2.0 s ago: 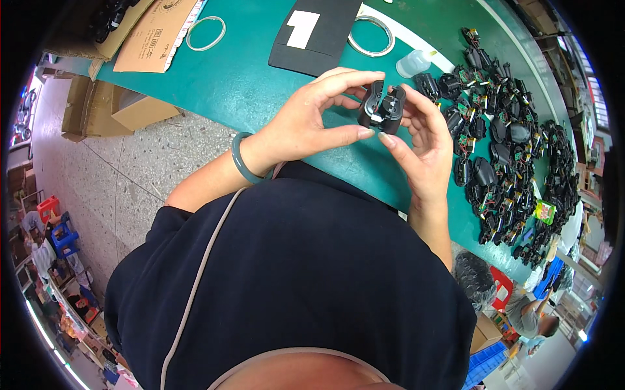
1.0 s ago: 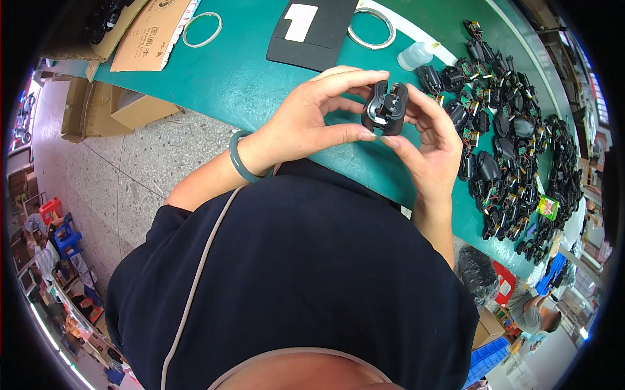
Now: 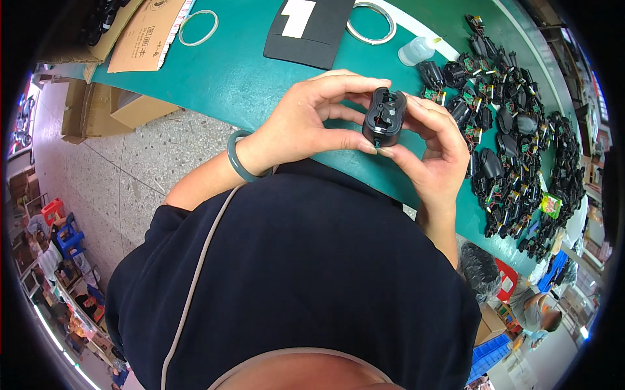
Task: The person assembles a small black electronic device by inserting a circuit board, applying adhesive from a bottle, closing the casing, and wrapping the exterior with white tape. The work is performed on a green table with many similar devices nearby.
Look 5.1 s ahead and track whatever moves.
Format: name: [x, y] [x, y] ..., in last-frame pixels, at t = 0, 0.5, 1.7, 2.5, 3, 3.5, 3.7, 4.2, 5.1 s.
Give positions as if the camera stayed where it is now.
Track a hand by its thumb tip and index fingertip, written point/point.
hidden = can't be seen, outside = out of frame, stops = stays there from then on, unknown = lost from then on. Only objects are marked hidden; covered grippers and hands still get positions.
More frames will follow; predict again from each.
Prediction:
small black electronic device casing: [384, 117] [383, 123] [378, 116] [380, 125] [369, 143] [355, 151] [367, 154] [275, 123] [216, 94]
thin roll of white tape: [198, 27] [198, 27] [198, 27] [198, 27] [198, 27] [198, 27] [198, 27] [198, 27] [269, 58]
left hand: [367, 151]/[386, 85] [365, 157]/[386, 91] [367, 132]/[378, 90] [386, 153]/[358, 113] [375, 166]/[360, 135] [363, 171]/[360, 140] [380, 174]/[376, 148] [291, 129]/[287, 120] [204, 106]/[237, 82]
right hand: [380, 147]/[406, 101] [381, 150]/[403, 107] [372, 129]/[399, 89] [401, 136]/[388, 106] [386, 141]/[384, 134] [362, 152]/[371, 143] [381, 151]/[390, 153] [302, 108]/[303, 96] [309, 91]/[303, 86]

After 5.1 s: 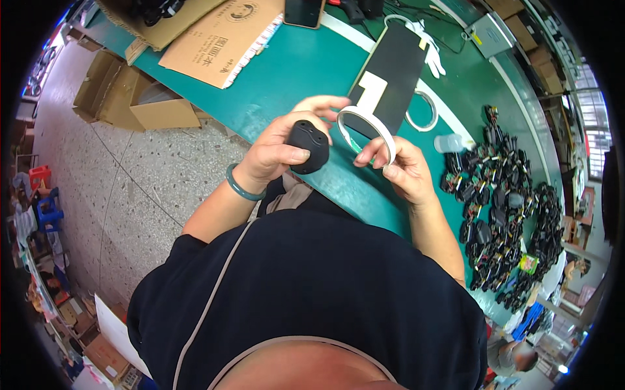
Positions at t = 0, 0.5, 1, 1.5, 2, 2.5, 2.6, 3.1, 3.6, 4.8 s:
small black electronic device casing: [308, 147] [352, 197] [380, 212] [384, 212] [378, 216] [382, 213] [378, 210] [382, 220] [378, 224] [377, 223]
thin roll of white tape: [366, 136] [400, 192] [428, 210] [426, 205] [427, 207] [427, 204] [426, 202] [427, 206] [427, 216] [426, 211]
left hand: [300, 157]/[324, 141] [348, 221]/[366, 201] [373, 236]/[389, 216] [381, 236]/[396, 215] [374, 243]/[389, 218] [377, 238]/[391, 215] [374, 235]/[390, 214] [381, 244]/[392, 221] [375, 250]/[389, 228] [375, 253]/[390, 226]
right hand: [382, 169]/[376, 163] [407, 198]/[401, 192] [421, 221]/[417, 208] [419, 201]/[411, 199] [423, 197]/[420, 195] [423, 196]/[424, 190] [419, 196]/[422, 187] [431, 192]/[430, 184] [407, 203]/[433, 179] [428, 206]/[433, 195]

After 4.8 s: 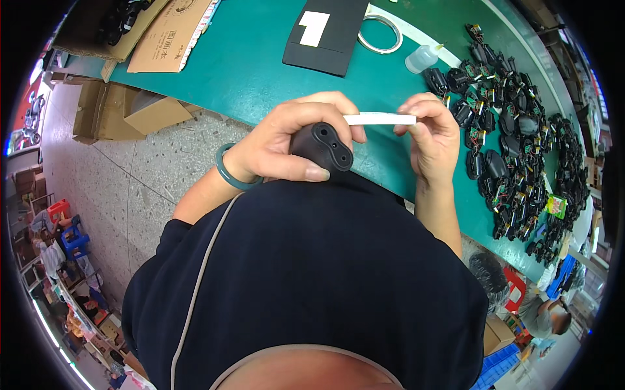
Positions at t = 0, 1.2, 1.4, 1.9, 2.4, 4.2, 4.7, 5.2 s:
thin roll of white tape: [379, 120] [369, 108] [366, 109] [377, 117] [358, 112] [343, 143] [340, 145] [348, 145]
left hand: [323, 183]/[346, 151] [335, 174]/[349, 141] [335, 177]/[347, 145] [323, 160]/[340, 137] [333, 176]/[348, 145] [307, 154]/[332, 148] [302, 147]/[332, 148] [312, 148]/[334, 146]
right hand: [401, 125]/[404, 112] [381, 132]/[392, 99] [379, 129]/[385, 111] [406, 132]/[397, 114] [374, 129]/[376, 110] [355, 151]/[370, 136] [352, 152]/[368, 138] [365, 143]/[373, 132]

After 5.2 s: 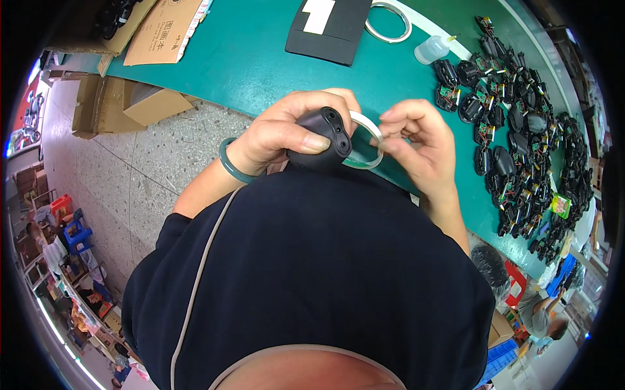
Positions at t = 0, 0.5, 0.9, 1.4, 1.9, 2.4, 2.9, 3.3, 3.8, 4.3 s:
small black electronic device casing: [320, 137] [323, 138] [322, 137] [313, 130] [322, 85] [326, 85] [329, 88] [330, 88] [322, 84] [306, 91]
thin roll of white tape: [355, 139] [353, 135] [350, 135] [356, 133] [389, 94] [371, 101] [371, 104] [373, 107] [383, 99] [420, 84]
left hand: [319, 145]/[341, 140] [328, 154]/[345, 142] [324, 149]/[343, 140] [312, 135]/[334, 136] [323, 73]/[337, 68] [338, 84]/[334, 69] [350, 100]/[335, 73] [344, 90]/[338, 77] [341, 91]/[329, 75] [333, 100]/[313, 70]
right hand: [373, 138]/[381, 126] [383, 137]/[383, 127] [383, 132]/[383, 123] [402, 135]/[403, 127] [413, 101]/[389, 96] [365, 103]/[364, 101] [371, 105]/[369, 104] [374, 111]/[370, 108] [378, 105]/[376, 99] [421, 90]/[417, 91]

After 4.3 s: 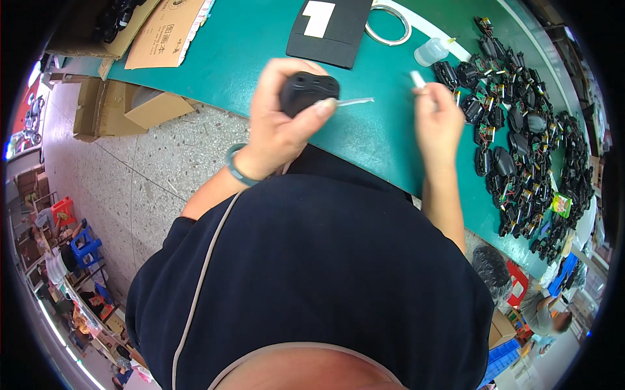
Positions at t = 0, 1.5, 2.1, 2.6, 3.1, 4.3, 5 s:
small black electronic device casing: [309, 95] [348, 141] [343, 139] [351, 141] [369, 120] [332, 115] [324, 119]
thin roll of white tape: [421, 87] [372, 118] [382, 94] [377, 96] [389, 104] [376, 117] [367, 128]
left hand: [335, 104]/[315, 73] [345, 134]/[385, 92] [314, 69]/[381, 92] [329, 68]/[396, 120] [365, 117]/[377, 109] [341, 107]/[353, 111] [332, 93]/[351, 114]
right hand: [421, 92]/[418, 94] [367, 163]/[335, 107] [365, 157]/[367, 92] [373, 165]/[363, 110] [370, 136]/[384, 113] [385, 114]/[391, 99] [367, 138]/[387, 125]

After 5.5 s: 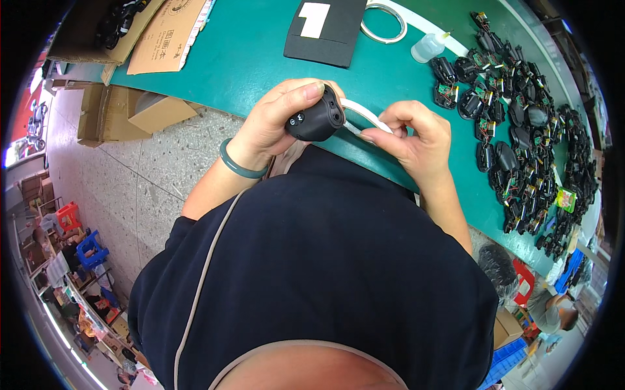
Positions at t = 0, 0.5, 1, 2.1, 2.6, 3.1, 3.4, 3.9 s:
small black electronic device casing: [315, 114] [315, 115] [316, 117] [310, 114] [329, 93] [329, 88] [334, 92] [334, 91]
thin roll of white tape: [361, 122] [361, 122] [359, 125] [364, 123] [374, 100] stops
left hand: [315, 88]/[343, 105] [315, 89]/[341, 106] [318, 93]/[341, 110] [309, 76]/[332, 122] [318, 68]/[339, 70] [328, 76]/[329, 70] [346, 95]/[331, 72] [345, 95]/[334, 78]
right hand: [360, 134]/[385, 124] [359, 132]/[384, 126] [360, 137]/[383, 126] [425, 104]/[417, 101] [380, 108]/[375, 104] [363, 113]/[367, 109] [361, 111]/[366, 108] [358, 113]/[362, 107]

